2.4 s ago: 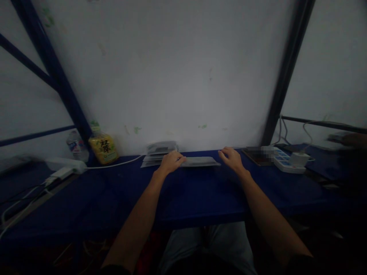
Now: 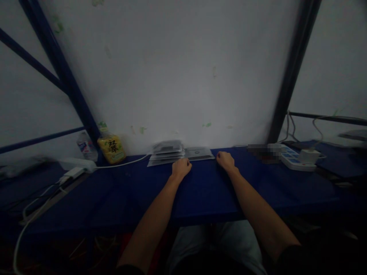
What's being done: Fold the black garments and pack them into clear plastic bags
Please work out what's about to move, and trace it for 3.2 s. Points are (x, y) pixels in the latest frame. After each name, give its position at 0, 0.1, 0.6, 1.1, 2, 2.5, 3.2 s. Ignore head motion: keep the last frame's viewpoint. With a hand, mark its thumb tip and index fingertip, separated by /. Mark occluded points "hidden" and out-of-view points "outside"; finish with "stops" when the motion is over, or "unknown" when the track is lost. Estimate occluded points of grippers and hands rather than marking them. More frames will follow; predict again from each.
clear plastic bag: (199, 154) (199, 154) (199, 154) (198, 153) (205, 161) (205, 157) (189, 160)
left hand: (190, 164)/(189, 164) (189, 165)/(188, 163) (197, 170)/(196, 165) (200, 170)/(201, 164) (203, 171)/(203, 165) (202, 158)/(200, 158) (201, 157)/(200, 156)
right hand: (218, 156)/(217, 157) (218, 158)/(217, 159) (211, 160)/(210, 154) (203, 163)/(202, 158) (207, 158)/(212, 161) (217, 140)/(215, 153) (200, 158)/(200, 160)

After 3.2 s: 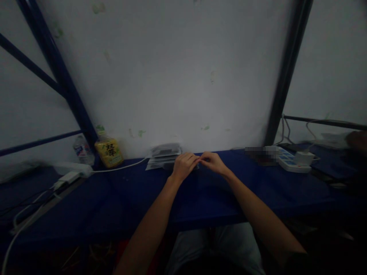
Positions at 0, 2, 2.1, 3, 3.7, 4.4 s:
clear plastic bag: (188, 163) (202, 160) (202, 160) (202, 162) (198, 157) (198, 157)
black garment: hidden hidden (203, 168) (209, 172) (214, 194) (198, 192)
left hand: (200, 160)/(199, 159) (199, 168)/(200, 162) (198, 168)/(199, 163) (199, 177)/(197, 167) (197, 169)/(198, 165) (191, 182)/(194, 175)

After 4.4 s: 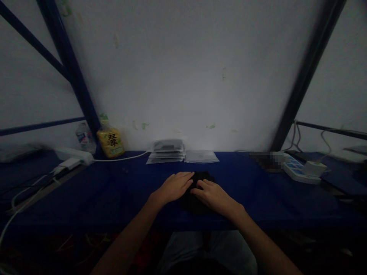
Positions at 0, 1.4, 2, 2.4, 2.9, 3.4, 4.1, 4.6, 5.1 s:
black garment: (198, 192) (195, 194) (190, 199) (197, 187) stops
clear plastic bag: (168, 144) (168, 144) (168, 144) (168, 144) (168, 144) (172, 146) (184, 156) (188, 149) (187, 153)
left hand: (191, 181)/(195, 174) (187, 215)/(192, 194) (166, 185)/(169, 185) (191, 181)/(192, 168) (174, 160)/(178, 152) (174, 152)/(178, 147) (187, 159)/(187, 159) (173, 151)/(171, 151) (182, 154)/(179, 154)
right hand: (197, 196)/(190, 193) (218, 190)/(219, 176) (218, 188)/(210, 188) (208, 175)/(206, 166) (197, 175)/(193, 169) (198, 160)/(198, 152) (191, 158)/(188, 156) (208, 150)/(205, 146) (196, 158)/(190, 154)

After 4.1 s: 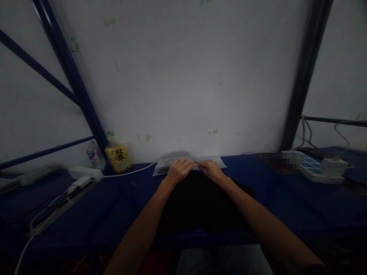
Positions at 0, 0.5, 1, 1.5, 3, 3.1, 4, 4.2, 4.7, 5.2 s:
clear plastic bag: (189, 164) (193, 157) (192, 161) (192, 161) (207, 166) (206, 165) (210, 163) stops
black garment: hidden hidden (195, 165) (199, 165) (220, 149) (217, 149) (170, 206) (173, 209) (176, 204) (193, 205)
left hand: (193, 168)/(194, 167) (178, 160)/(177, 160) (187, 163)/(185, 163) (192, 166)/(190, 164) (201, 170)/(210, 164) (203, 173)/(208, 173) (159, 197)/(171, 200) (163, 203)/(175, 206) (169, 212)/(162, 190) (172, 216)/(174, 192)
right hand: (198, 166)/(194, 163) (213, 156)/(210, 152) (202, 165)/(196, 162) (202, 167)/(196, 162) (228, 140)/(228, 141) (225, 141)/(224, 141) (191, 204)/(180, 212) (188, 211)/(179, 215) (189, 198)/(179, 196) (219, 203)/(207, 197)

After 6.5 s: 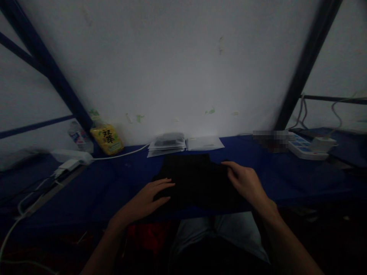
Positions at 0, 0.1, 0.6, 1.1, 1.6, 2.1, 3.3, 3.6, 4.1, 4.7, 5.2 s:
black garment: (200, 184) (204, 183) (194, 190) (188, 184) (192, 182) stops
clear plastic bag: (169, 138) (169, 138) (169, 138) (169, 138) (169, 138) (169, 138) (169, 138) (170, 140) (172, 141) (183, 147) (187, 148)
left hand: (169, 197)/(176, 184) (168, 196)/(174, 183) (165, 189)/(170, 184) (165, 162)/(167, 164) (173, 154)/(172, 154) (164, 157)/(167, 153) (178, 160)/(179, 155) (170, 146)/(172, 139) (173, 146)/(173, 142) (180, 150)/(183, 145) (188, 153)/(189, 152)
right hand: (230, 171)/(222, 165) (245, 174)/(239, 167) (218, 206)/(215, 203) (213, 182)/(202, 177) (199, 166)/(197, 155) (209, 149)/(205, 143) (206, 155)/(204, 154) (206, 156)/(204, 155) (206, 155)/(205, 156) (194, 148)/(190, 146) (191, 151)/(191, 154)

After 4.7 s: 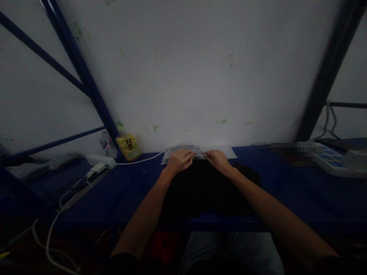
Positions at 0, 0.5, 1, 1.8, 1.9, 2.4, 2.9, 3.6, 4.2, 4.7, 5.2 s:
clear plastic bag: (196, 155) (199, 157) (199, 153) (199, 153) (200, 153) (200, 154) (203, 154) (200, 150) (207, 151) (213, 153) (213, 153)
black garment: hidden hidden hidden hidden hidden (206, 155) (209, 159) (219, 133) (226, 145) (186, 182) (186, 194)
left hand: (192, 158)/(196, 153) (200, 161)/(201, 160) (190, 155)/(190, 153) (191, 154)/(190, 153) (192, 155)/(191, 154) (197, 158)/(197, 156) (200, 160)/(203, 155) (195, 149)/(198, 147) (208, 154)/(202, 161) (171, 167)/(190, 175) (180, 183)/(184, 174)
right hand: (206, 156)/(202, 154) (203, 159)/(203, 162) (209, 153)/(207, 153) (212, 154)/(207, 152) (211, 156)/(205, 155) (210, 158)/(204, 152) (214, 161)/(205, 153) (232, 134)/(229, 133) (234, 137)/(232, 138) (205, 177)/(193, 176) (188, 186)/(181, 186)

